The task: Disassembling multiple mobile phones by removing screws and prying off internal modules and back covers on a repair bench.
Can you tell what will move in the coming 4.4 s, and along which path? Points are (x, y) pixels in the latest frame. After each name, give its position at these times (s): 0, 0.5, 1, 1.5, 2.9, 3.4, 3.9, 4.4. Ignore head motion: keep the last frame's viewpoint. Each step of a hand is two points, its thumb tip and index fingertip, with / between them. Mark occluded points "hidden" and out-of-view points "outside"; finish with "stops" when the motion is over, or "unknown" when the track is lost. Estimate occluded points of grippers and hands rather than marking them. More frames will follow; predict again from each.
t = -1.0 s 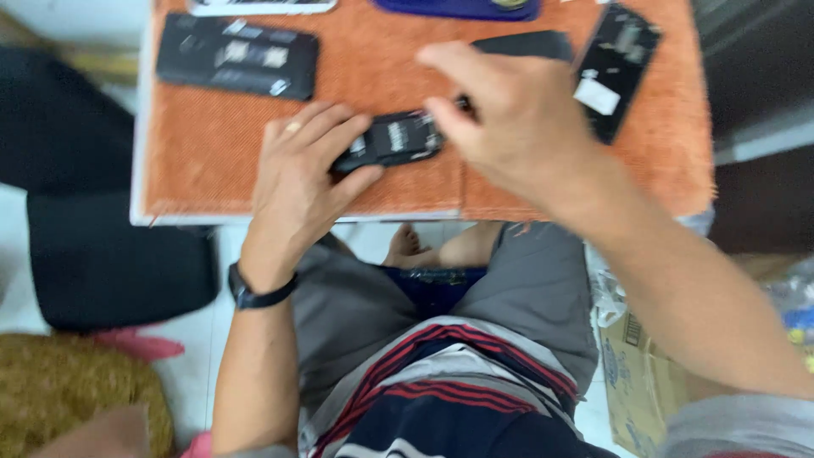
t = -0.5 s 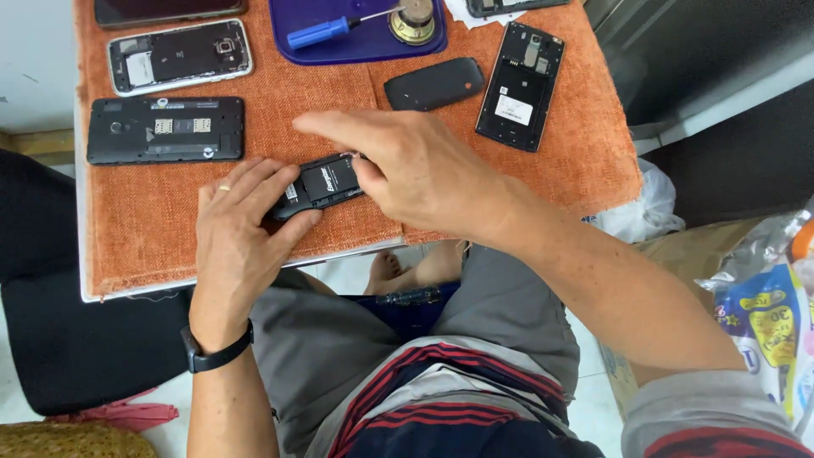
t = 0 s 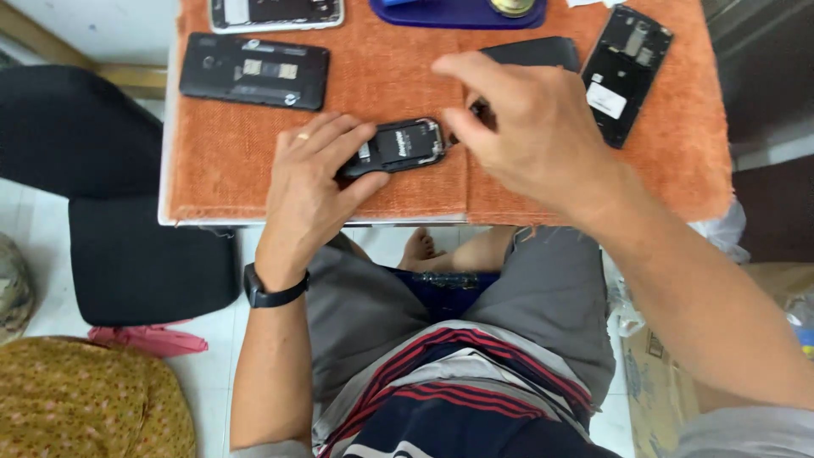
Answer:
black precision screwdriver: (485, 111) (459, 111) (456, 112) (463, 116) (462, 112) (469, 108) (477, 109) (477, 106)
right hand: (452, 110)/(435, 70) (445, 113)/(404, 66) (449, 112)/(399, 55) (445, 118)/(411, 64) (459, 120)/(412, 64) (454, 111)/(424, 58) (460, 114)/(435, 54) (462, 115)/(427, 51)

